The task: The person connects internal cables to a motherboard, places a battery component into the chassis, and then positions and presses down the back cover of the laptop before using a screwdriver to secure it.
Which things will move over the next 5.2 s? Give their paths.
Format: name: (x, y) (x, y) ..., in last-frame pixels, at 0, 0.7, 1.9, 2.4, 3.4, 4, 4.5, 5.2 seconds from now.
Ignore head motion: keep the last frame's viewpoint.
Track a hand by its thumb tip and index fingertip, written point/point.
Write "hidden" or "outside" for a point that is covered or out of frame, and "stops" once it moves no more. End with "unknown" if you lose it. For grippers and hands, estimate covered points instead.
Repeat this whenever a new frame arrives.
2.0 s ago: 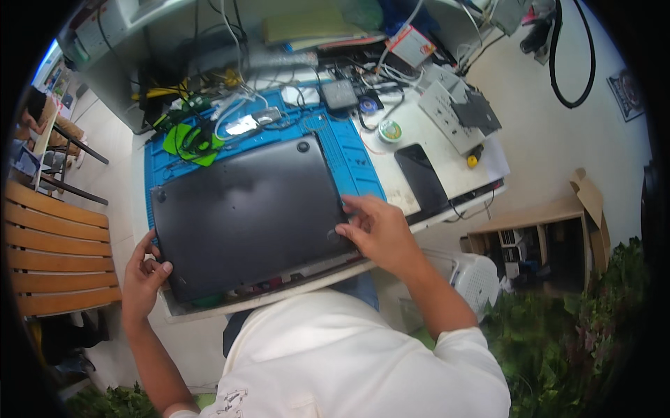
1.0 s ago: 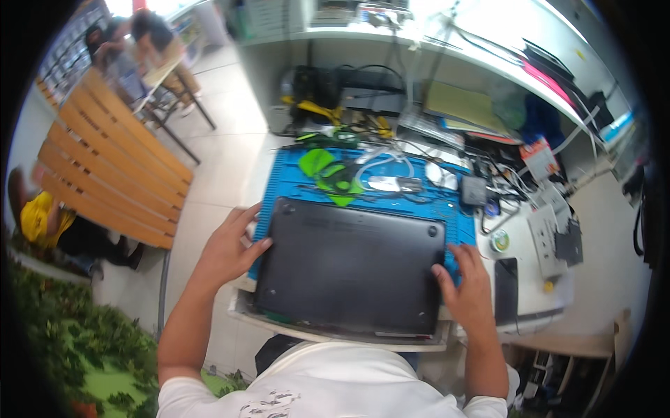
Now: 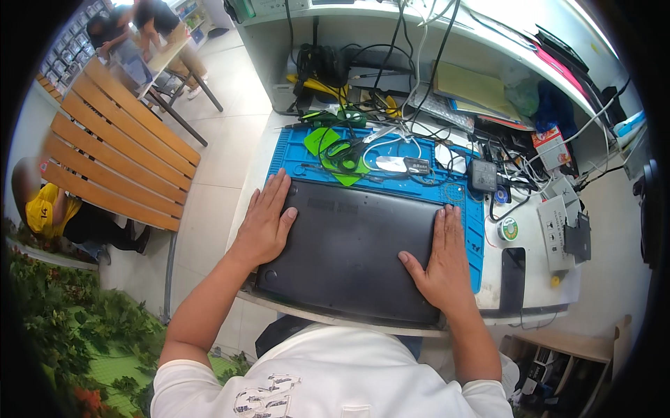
left hand: (292, 211)/(286, 177) (269, 284)/(261, 265) (267, 280)/(258, 272) (264, 275)/(260, 275) (268, 270)/(278, 269) (269, 272)/(278, 270) (262, 266)/(271, 265) (264, 243)/(263, 246)

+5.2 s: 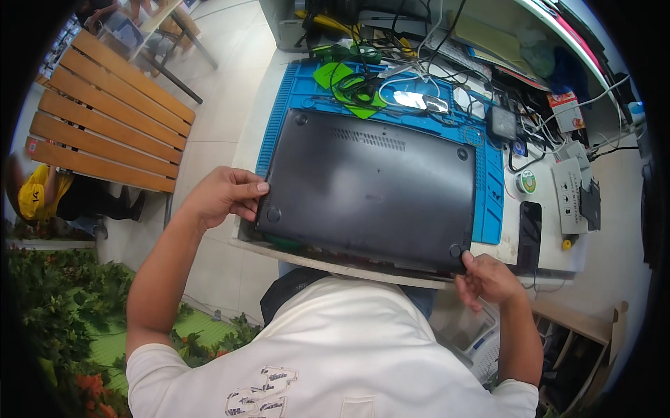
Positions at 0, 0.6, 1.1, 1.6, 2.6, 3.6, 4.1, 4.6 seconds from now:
black laptop with back cover: (368, 188) (369, 189) (370, 190) (371, 190) (381, 194) (368, 191) stops
left hand: (268, 184)/(266, 189) (273, 174)/(260, 181) (278, 151)/(267, 152) (293, 149)/(300, 116) (408, 169)/(409, 135) (327, 162)/(289, 110) (314, 232)/(286, 161) (290, 236)/(319, 208)
right hand: (467, 247)/(464, 294) (463, 223)/(469, 249) (470, 186)/(473, 191) (465, 186)/(470, 165) (413, 183)/(424, 143) (413, 186)/(436, 147) (405, 265)/(455, 204) (418, 263)/(398, 234)

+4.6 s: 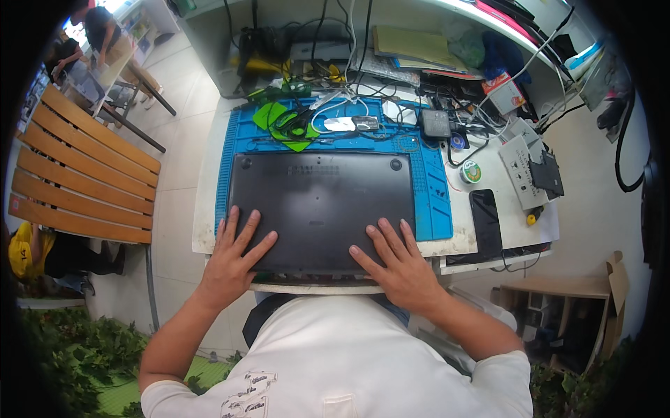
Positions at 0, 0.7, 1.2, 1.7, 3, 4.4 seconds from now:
left hand: (258, 268)/(276, 238) (302, 254)/(289, 194) (357, 192)/(344, 153) (376, 183)/(385, 156) (270, 251)/(243, 210) (308, 282)/(302, 228)
right hand: (378, 272)/(351, 249) (334, 254)/(335, 210) (367, 185)/(396, 153) (380, 182)/(403, 155) (393, 243)/(410, 215) (355, 279)/(364, 230)

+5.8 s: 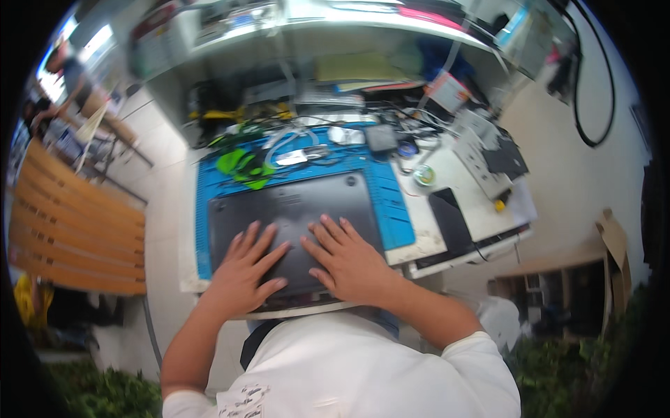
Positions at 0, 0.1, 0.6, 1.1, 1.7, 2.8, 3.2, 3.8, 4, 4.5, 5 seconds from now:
yellow and black screwdriver: (501, 202) (501, 202) (501, 202) (502, 196) (536, 230) (394, 167) (385, 168) (389, 183) (391, 188) (394, 201) (380, 203)
left hand: (282, 283)/(282, 243) (255, 296)/(250, 263) (221, 303)/(211, 275) (195, 286)/(189, 263) (196, 280)/(191, 259) (391, 194)/(397, 129) (385, 195)/(384, 134) (407, 191)/(406, 178) (396, 189)/(406, 178) (392, 187)/(403, 176) (380, 181)/(378, 163)
right hand: (316, 271)/(312, 235) (344, 274)/(344, 248) (416, 228)/(424, 214) (488, 201)/(505, 197) (533, 229)/(539, 219) (466, 170)/(455, 166) (439, 184)/(432, 185) (391, 217)/(381, 211) (401, 219)/(392, 213) (394, 303)/(400, 304) (464, 366)/(456, 365)

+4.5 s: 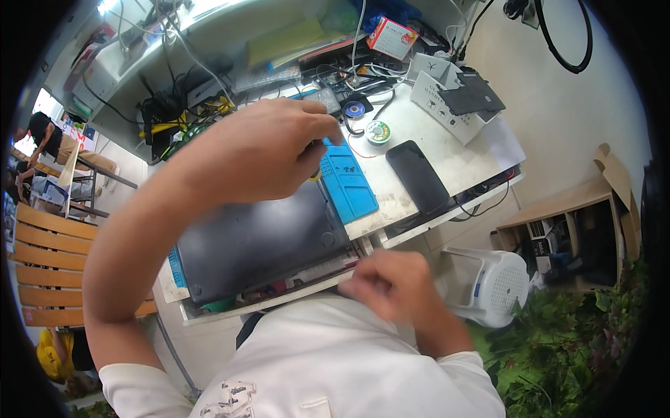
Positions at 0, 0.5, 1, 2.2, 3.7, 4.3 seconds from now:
yellow and black screwdriver: (314, 170) (307, 179) (319, 175) (293, 136) (221, 108) (100, 198)
left hand: (313, 155)/(327, 139) (303, 151)/(303, 132) (307, 156)/(328, 137) (309, 163)/(281, 84) (258, 116)/(209, 66) (121, 187)/(85, 170)
right hand: (345, 285)/(358, 284) (405, 373)/(404, 367) (340, 237)/(353, 262) (340, 242)/(352, 263) (352, 246)/(358, 260) (372, 243)/(378, 252)

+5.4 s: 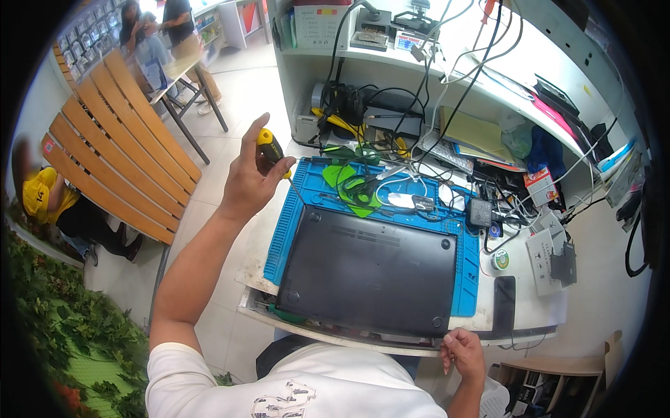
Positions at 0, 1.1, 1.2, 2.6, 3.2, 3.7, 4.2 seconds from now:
yellow and black screwdriver: (275, 156) (296, 172) (296, 169) (292, 164) (293, 169) (287, 171) (272, 156)
left hand: (293, 164)/(268, 118) (300, 155)/(308, 140) (300, 154)/(307, 139) (295, 156)/(296, 139) (294, 156)/(308, 144) (301, 155)/(297, 141) (284, 162)/(274, 116)

